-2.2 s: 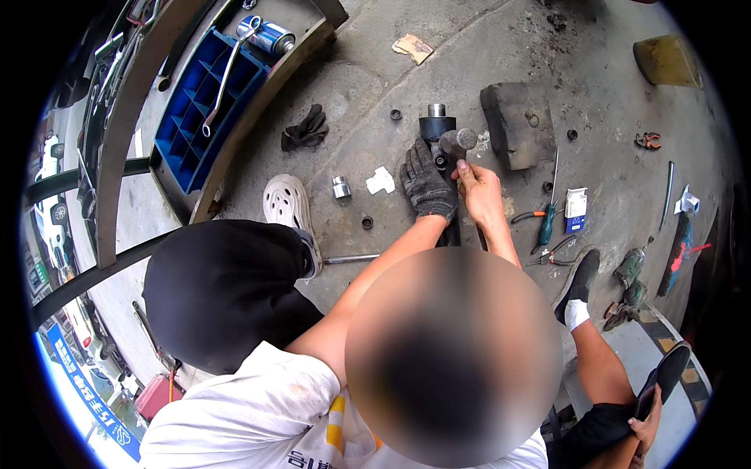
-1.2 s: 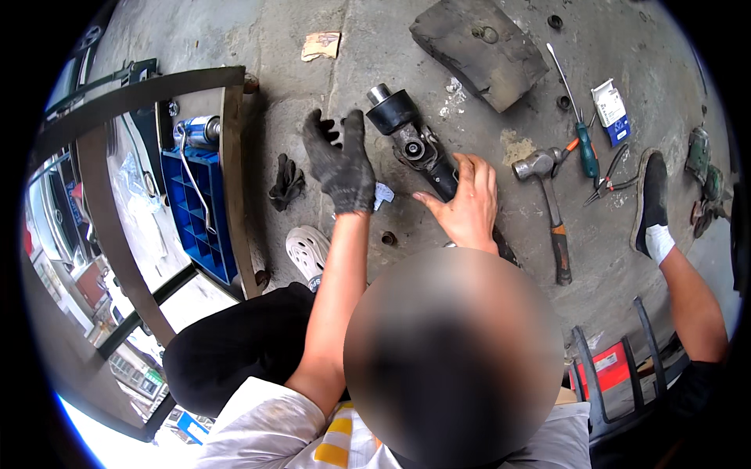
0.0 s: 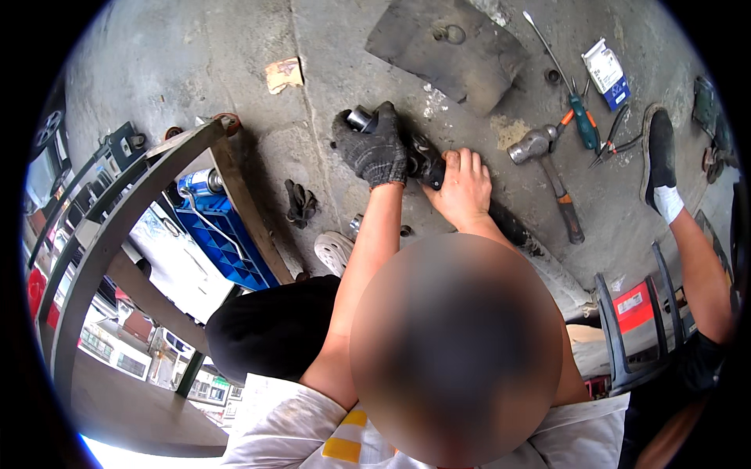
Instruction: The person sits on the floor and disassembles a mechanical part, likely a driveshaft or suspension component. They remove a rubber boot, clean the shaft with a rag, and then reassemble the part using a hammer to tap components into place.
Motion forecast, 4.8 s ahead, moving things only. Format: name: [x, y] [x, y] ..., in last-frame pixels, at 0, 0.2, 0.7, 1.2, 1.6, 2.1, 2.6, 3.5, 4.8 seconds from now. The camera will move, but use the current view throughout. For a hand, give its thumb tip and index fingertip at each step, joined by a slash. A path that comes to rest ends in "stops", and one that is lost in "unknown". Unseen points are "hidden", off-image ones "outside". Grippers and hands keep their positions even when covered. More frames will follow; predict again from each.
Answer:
ball-peen hammer: [552, 174] [552, 174] [552, 174] [552, 174] [552, 174] [552, 174] [552, 174] [552, 174] [570, 154]
small metal bearing cap: [333, 144] [333, 144] [336, 144] [386, 230] [401, 254] [403, 233] [422, 183] [380, 254] [358, 183]
left hand: [385, 105]/[351, 116] [361, 98]/[348, 106] [345, 142]/[330, 119] [399, 224]/[391, 194] [413, 256]/[408, 226] [415, 237]/[410, 208] [386, 188]/[378, 162] [399, 248]/[386, 220] [365, 181]/[358, 169]
right hand: [429, 185]/[446, 157] [427, 180]/[450, 150] [452, 164]/[480, 144] [422, 204]/[412, 187] [436, 231]/[415, 205] [426, 229]/[414, 197] [444, 180]/[430, 159] [408, 255]/[401, 220] [564, 162]/[577, 147]

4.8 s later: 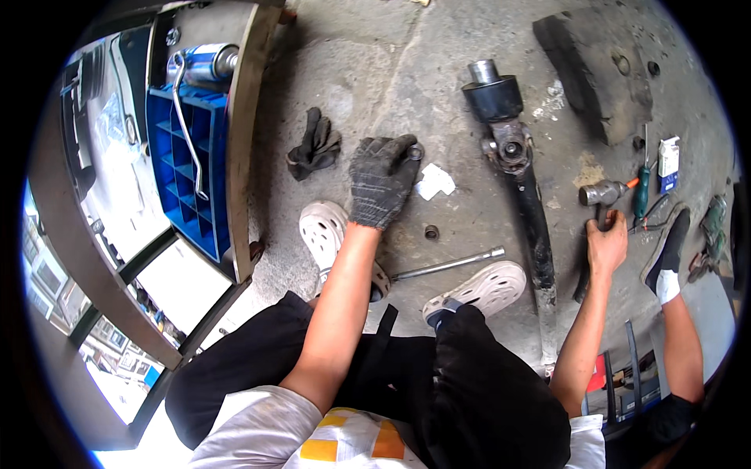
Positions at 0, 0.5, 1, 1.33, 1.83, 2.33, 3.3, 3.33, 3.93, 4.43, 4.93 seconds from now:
ball-peen hammer: [602, 217] [526, 252] [435, 233] [438, 251] [448, 212] [420, 209] [426, 206] [425, 202] [453, 209] [432, 202] [428, 197]
left hand: [413, 155]/[409, 138] [401, 166]/[399, 162] [322, 166]/[400, 143] [344, 144]/[365, 140] [420, 172]/[408, 148] [423, 188]/[407, 157] [423, 189]/[408, 157] [423, 189]/[408, 157] [417, 176]/[398, 146] [416, 175]/[407, 152] [421, 182]/[409, 155]
right hand: [596, 221]/[611, 212] [512, 264]/[519, 241] [428, 244]/[432, 276] [439, 257]/[449, 256] [450, 216]/[458, 213] [427, 216]/[439, 208] [428, 209]/[440, 207] [429, 210]/[440, 207] [454, 216]/[456, 219] [434, 208]/[440, 204] [430, 207]/[439, 201]

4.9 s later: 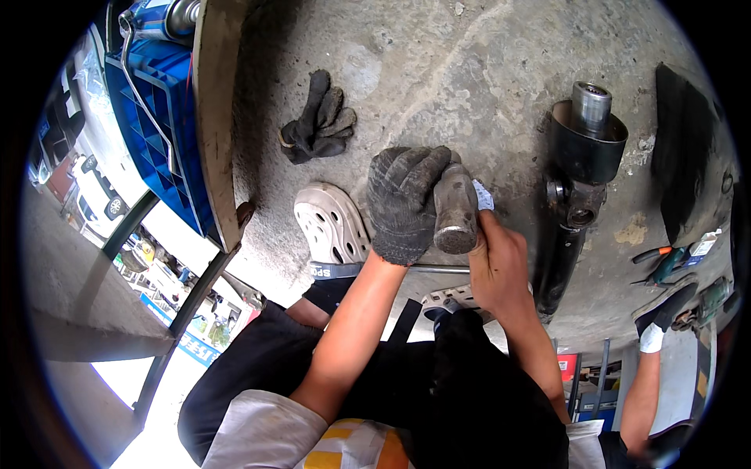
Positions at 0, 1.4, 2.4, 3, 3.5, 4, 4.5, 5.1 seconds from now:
ball-peen hammer: [458, 213] [460, 216] [470, 228] [466, 223] [476, 224] [466, 224] [464, 219] [490, 234]
right hand: [459, 232]/[469, 219] [462, 233]/[469, 223] [473, 244]/[477, 232] [465, 234]/[471, 224] [474, 239]/[478, 230] [468, 241]/[474, 227] [465, 237]/[473, 221] [489, 250]/[491, 244]

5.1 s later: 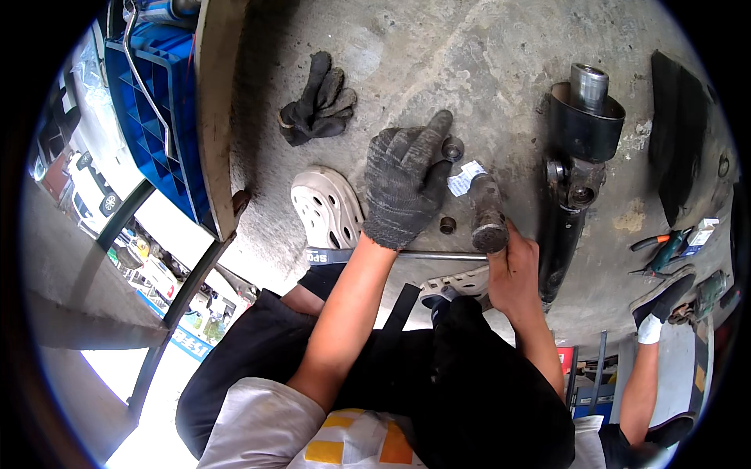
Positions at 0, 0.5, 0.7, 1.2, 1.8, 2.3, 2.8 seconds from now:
ball-peen hammer: [489, 218] [464, 199] [465, 204] [487, 214] [460, 196] [458, 196] [482, 211]
left hand: [449, 167]/[446, 122] [448, 167]/[448, 137] [449, 170]/[450, 138] [450, 163]/[453, 134] [446, 169]/[448, 142] [447, 171]/[449, 141] [454, 166]/[448, 130]
right hand: [489, 234]/[491, 228] [465, 217]/[473, 209] [464, 218]/[471, 208] [486, 230]/[486, 225] [463, 213]/[469, 199] [460, 213]/[470, 204] [479, 228]/[483, 224]

